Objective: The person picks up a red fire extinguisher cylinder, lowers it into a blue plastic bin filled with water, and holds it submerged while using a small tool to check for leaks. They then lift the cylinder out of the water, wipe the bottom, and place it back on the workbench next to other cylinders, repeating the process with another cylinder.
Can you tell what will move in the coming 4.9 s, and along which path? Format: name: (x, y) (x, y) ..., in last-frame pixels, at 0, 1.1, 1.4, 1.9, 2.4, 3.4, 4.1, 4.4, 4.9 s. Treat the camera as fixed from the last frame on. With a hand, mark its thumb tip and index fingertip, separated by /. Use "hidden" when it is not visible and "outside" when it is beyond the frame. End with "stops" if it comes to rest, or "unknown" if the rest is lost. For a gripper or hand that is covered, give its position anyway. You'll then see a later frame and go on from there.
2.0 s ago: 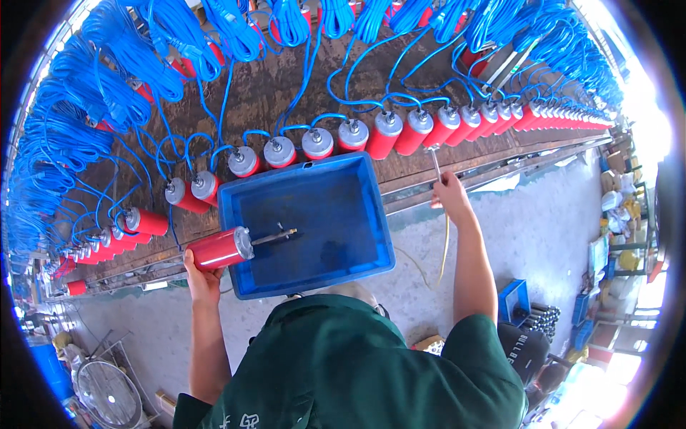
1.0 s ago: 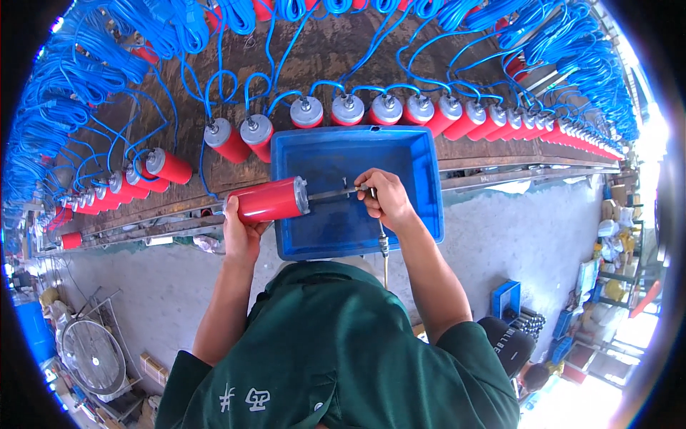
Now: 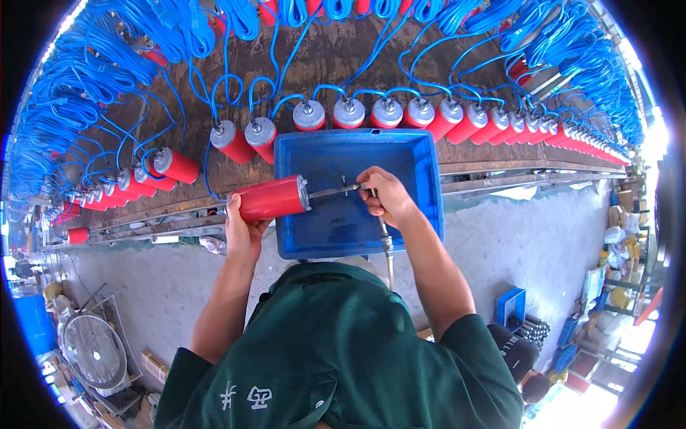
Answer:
red cylinder with grey cap and blue cable: (270, 199) (333, 175) (335, 175) (341, 183) (343, 186) stops
metal T-handle valve tool: (334, 192) (384, 173) (387, 173) (391, 182) (394, 183) stops
metal air nozzle with yellow hose: (381, 217) (468, 165) (463, 155) (467, 159) stops
left hand: (233, 192)/(250, 191) (318, 192)/(317, 190) (328, 201)/(321, 189) (344, 212)/(334, 196) (354, 218)/(345, 205) (360, 222)/(351, 205) stops
right hand: (369, 182)/(361, 180) (468, 182)/(469, 170) (461, 177)/(458, 164) (445, 200)/(446, 190) (431, 203)/(435, 187) stops

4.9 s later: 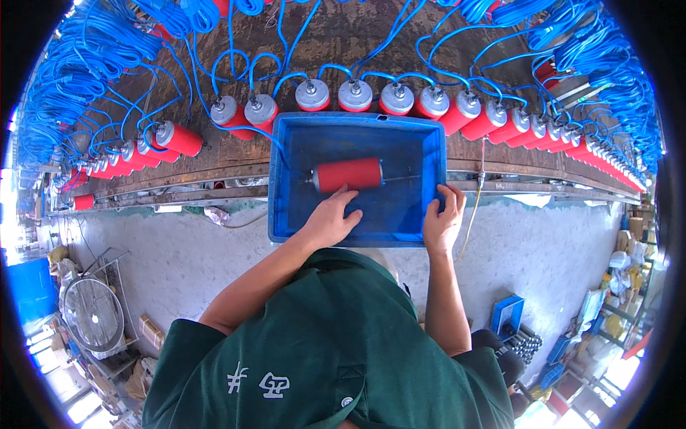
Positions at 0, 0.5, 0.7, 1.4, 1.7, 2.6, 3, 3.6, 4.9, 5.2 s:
red cylinder with grey cap and blue cable: (348, 175) (356, 173) (358, 173) (335, 168) (314, 172) (278, 176) (279, 178) stops
metal T-handle valve tool: (402, 178) (400, 179) (399, 178) (377, 186) (358, 185) (333, 184) (332, 185) (336, 187) (321, 188) (323, 187)
left hand: (360, 212)/(355, 193) (346, 191)/(352, 154) (345, 191)/(356, 150) (308, 184)/(353, 145) (289, 191)/(333, 150) (269, 196)/(292, 153) (269, 196)/(292, 155) stops
right hand: (439, 201)/(442, 186) (437, 199)/(441, 186) (436, 199)/(441, 186) (424, 190)/(425, 178) (368, 183)/(376, 180) (350, 190)/(346, 181) (339, 185)/(348, 203) (348, 194)/(338, 181) (321, 195)/(334, 197) (326, 193)/(331, 182)

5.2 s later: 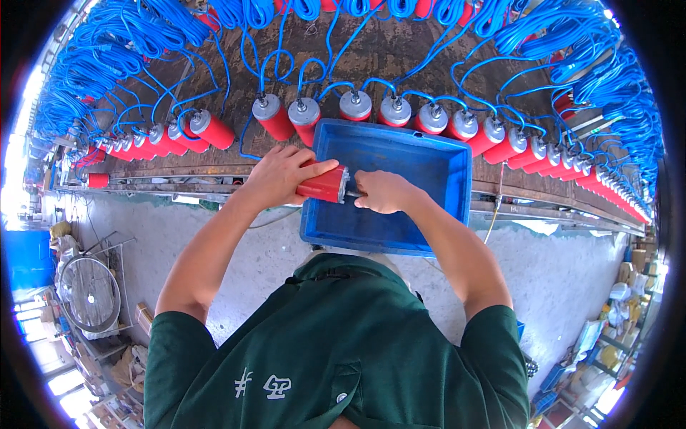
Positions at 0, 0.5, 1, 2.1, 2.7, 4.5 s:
red cylinder with grey cap and blue cable: (318, 182) (322, 182) (315, 178) (245, 121) (244, 122) (240, 127)
red cylinder with grey cap and blue cable: (272, 116) (272, 116) (272, 116) (272, 116) (272, 116) (302, 180)
metal T-handle valve tool: (355, 194) (370, 199) hidden hidden hidden (400, 215)
left hand: (301, 197)/(335, 162) (305, 197)/(342, 164) (303, 197)/(302, 151) (259, 120)/(227, 109) (259, 121)/(226, 115) (277, 159)/(286, 165)
right hand: (358, 200)/(362, 190) (363, 187)/(373, 198) (328, 198)/(346, 172) (377, 218)/(392, 198) (391, 220)/(401, 204) (408, 225)/(407, 214)

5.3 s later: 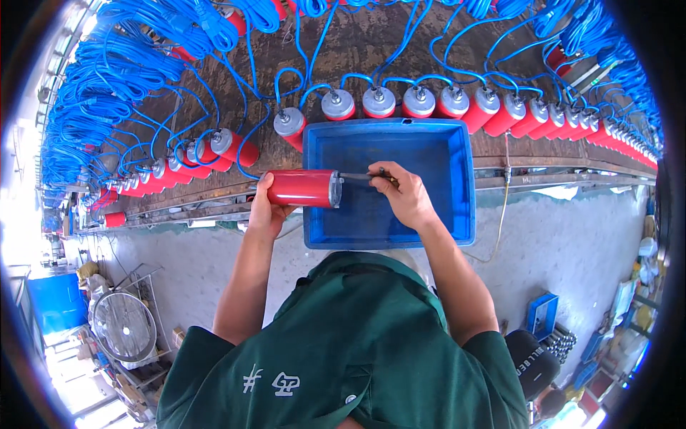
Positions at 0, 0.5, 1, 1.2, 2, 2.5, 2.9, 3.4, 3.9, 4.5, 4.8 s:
red cylinder with grey cap and blue cable: (301, 188) (303, 189) (304, 188) (305, 188) (317, 184) (321, 185) (320, 184) (315, 186) (307, 187) stops
metal T-handle valve tool: (366, 177) (367, 178) (368, 176) (369, 176) (381, 182) (383, 179) (384, 179) (372, 179) (368, 178) stops
left hand: (268, 171)/(288, 173) (268, 172)/(288, 173) (269, 173)/(289, 173) (271, 174)/(289, 173) (284, 171)/(295, 171) (285, 171)/(297, 172) (283, 171)/(295, 173) (281, 171)/(292, 173) (272, 172)/(288, 173) stops
right hand: (377, 178)/(373, 164) (387, 173)/(382, 176) (389, 166)/(387, 184) (390, 165)/(388, 188) (401, 171)/(395, 160) (404, 170)/(395, 168) (398, 168)/(389, 171) (392, 168)/(390, 170) (379, 165)/(375, 171) (376, 193)/(383, 163) (375, 169)/(380, 184)

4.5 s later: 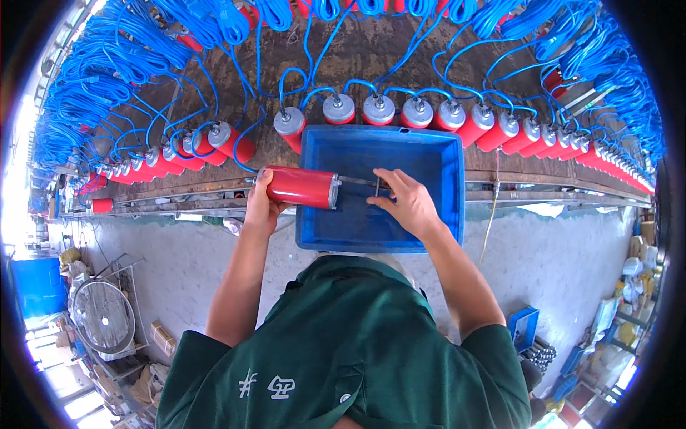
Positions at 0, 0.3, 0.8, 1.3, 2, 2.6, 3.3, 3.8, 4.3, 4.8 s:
red cylinder with grey cap and blue cable: (299, 187) (298, 188) (297, 186) (291, 185) (282, 188) (294, 186) (301, 186) (302, 185) (312, 184) (373, 177)
metal T-handle valve tool: (363, 182) (361, 183) (359, 179) (355, 178) (341, 181) (359, 177) (367, 174) (367, 173) (365, 174) (420, 173)
metal air nozzle with yellow hose: (497, 169) (497, 169) (497, 169) (497, 169) (492, 165) (480, 187) (401, 209) (397, 208) (527, 185) (508, 208)
left hand: (267, 169)/(281, 171) (266, 169)/(280, 170) (263, 168)/(279, 173) (259, 171)/(274, 170) (249, 172)/(259, 174) (260, 171)/(276, 172) (268, 172)/(286, 172) (269, 172)/(284, 173) (292, 175)/(280, 172) (359, 159)/(348, 162)
right hand: (371, 198)/(379, 169) (370, 175)/(374, 189) (374, 193)/(373, 175) (368, 166)/(361, 176) (487, 175)/(495, 171) (479, 185)/(497, 153) (405, 168)/(393, 169) (401, 166)/(390, 168) (527, 175)/(527, 146) (501, 228)/(502, 221)

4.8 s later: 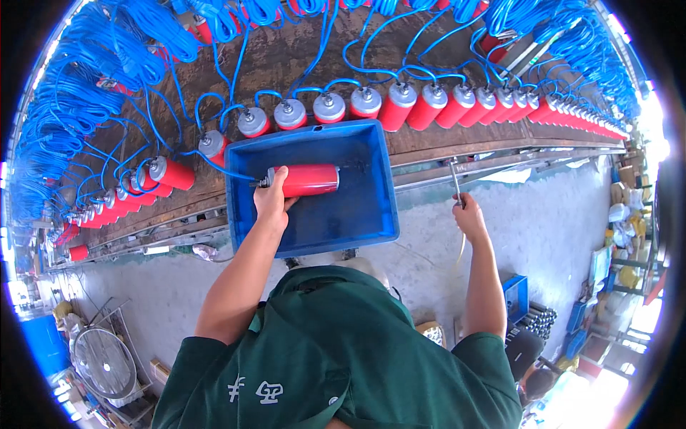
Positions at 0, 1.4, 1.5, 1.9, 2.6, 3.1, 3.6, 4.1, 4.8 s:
metal air nozzle with yellow hose: (457, 183) (442, 143) stops
left hand: (286, 166)/(280, 170) (316, 213)/(306, 198) (317, 214)/(306, 198) (319, 215)/(310, 201) (320, 218)/(311, 202) unknown
right hand: (456, 206)/(456, 198) (399, 192)/(396, 177) (396, 193)/(392, 177) (396, 196)/(392, 177) (395, 196)/(390, 180) (395, 196)/(389, 181) stops

